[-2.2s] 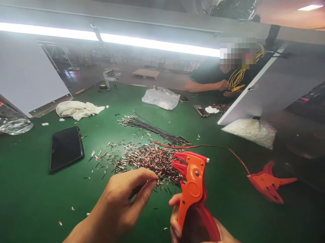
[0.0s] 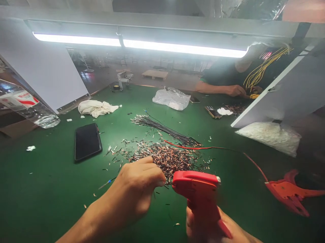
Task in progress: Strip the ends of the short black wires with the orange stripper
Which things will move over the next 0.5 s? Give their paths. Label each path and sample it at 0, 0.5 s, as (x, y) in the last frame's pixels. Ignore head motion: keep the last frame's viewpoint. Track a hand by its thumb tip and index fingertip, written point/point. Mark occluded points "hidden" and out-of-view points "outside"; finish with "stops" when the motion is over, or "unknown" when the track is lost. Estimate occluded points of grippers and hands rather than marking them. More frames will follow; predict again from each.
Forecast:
short black wire with blue tip: (136, 181) (145, 176)
left hand: (152, 179)/(158, 193) (159, 173)/(163, 179)
right hand: (201, 227)/(189, 224) outside/(197, 241)

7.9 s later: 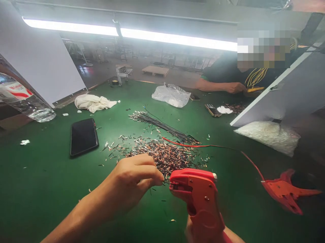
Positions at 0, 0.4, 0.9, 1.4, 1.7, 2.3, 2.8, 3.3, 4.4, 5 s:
orange and red wire stripper: hidden hidden hidden (200, 205) (202, 205) (202, 201) (210, 175) (182, 186) stops
short black wire with blue tip: (142, 178) (141, 178) (139, 179) (143, 181) (143, 181) (136, 178) (131, 164) (137, 166) (160, 188) (165, 205)
left hand: (155, 174)/(160, 187) (149, 172)/(162, 187) (146, 176)/(164, 190) (162, 181)/(165, 190) (160, 182)/(161, 195) (157, 171)/(159, 181) (152, 160)/(152, 169) (155, 166)/(165, 170) (180, 195)/(183, 194) (176, 201)/(182, 211)

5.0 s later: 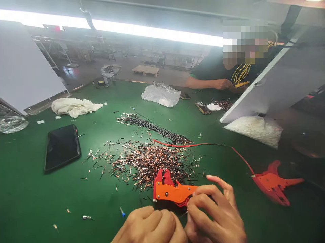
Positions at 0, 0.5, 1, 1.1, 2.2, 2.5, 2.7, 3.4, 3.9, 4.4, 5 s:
orange and red wire stripper: (176, 193) (176, 193) (176, 193) (176, 193) (198, 183) (191, 190) (190, 189) (183, 195) (186, 187) (204, 172) (195, 181)
short black wire with blue tip: (155, 220) (157, 196) (150, 183) (149, 183) hidden hidden hidden (156, 209) hidden hidden (170, 209)
left hand: (166, 215)/(174, 224) (160, 206)/(170, 200) (156, 195)/(165, 187) (154, 198)/(163, 188) (150, 181)/(156, 179) (154, 184)/(160, 187) (158, 186)/(164, 189) (162, 199)/(163, 219) (160, 196)/(168, 202) (160, 191)/(170, 194) (173, 205)/(178, 208)
right hand: (193, 211)/(185, 214) (197, 176)/(193, 177) (195, 171)/(189, 169) (191, 177)/(190, 176) (211, 237)/(185, 202) (197, 239)/(178, 209) (186, 229)/(174, 206) (171, 223)/(170, 224) (180, 216)/(173, 220) (195, 194)/(189, 188) (185, 210)/(179, 200)

